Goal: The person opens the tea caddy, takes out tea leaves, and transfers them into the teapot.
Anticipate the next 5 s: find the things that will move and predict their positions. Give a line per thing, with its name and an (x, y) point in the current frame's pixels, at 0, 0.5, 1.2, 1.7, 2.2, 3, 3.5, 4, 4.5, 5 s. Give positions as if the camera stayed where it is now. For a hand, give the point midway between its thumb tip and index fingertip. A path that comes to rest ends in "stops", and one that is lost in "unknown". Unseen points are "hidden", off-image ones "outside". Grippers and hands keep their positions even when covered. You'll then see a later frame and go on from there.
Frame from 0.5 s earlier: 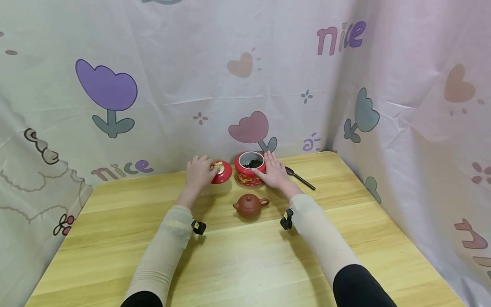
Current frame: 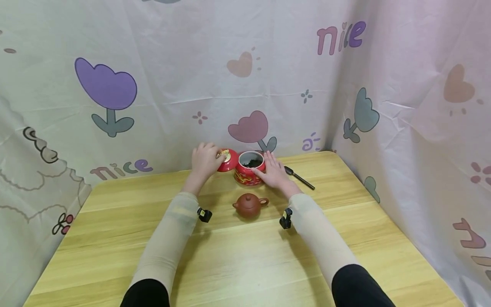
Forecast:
red tea caddy lid with gold knob: (226, 159) (240, 154) (251, 156) stops
left hand: (218, 155) (230, 149) (241, 151) (243, 151) stops

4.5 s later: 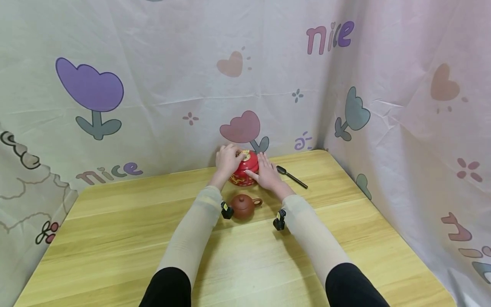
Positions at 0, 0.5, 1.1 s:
left hand: (239, 153) (238, 154) (230, 161)

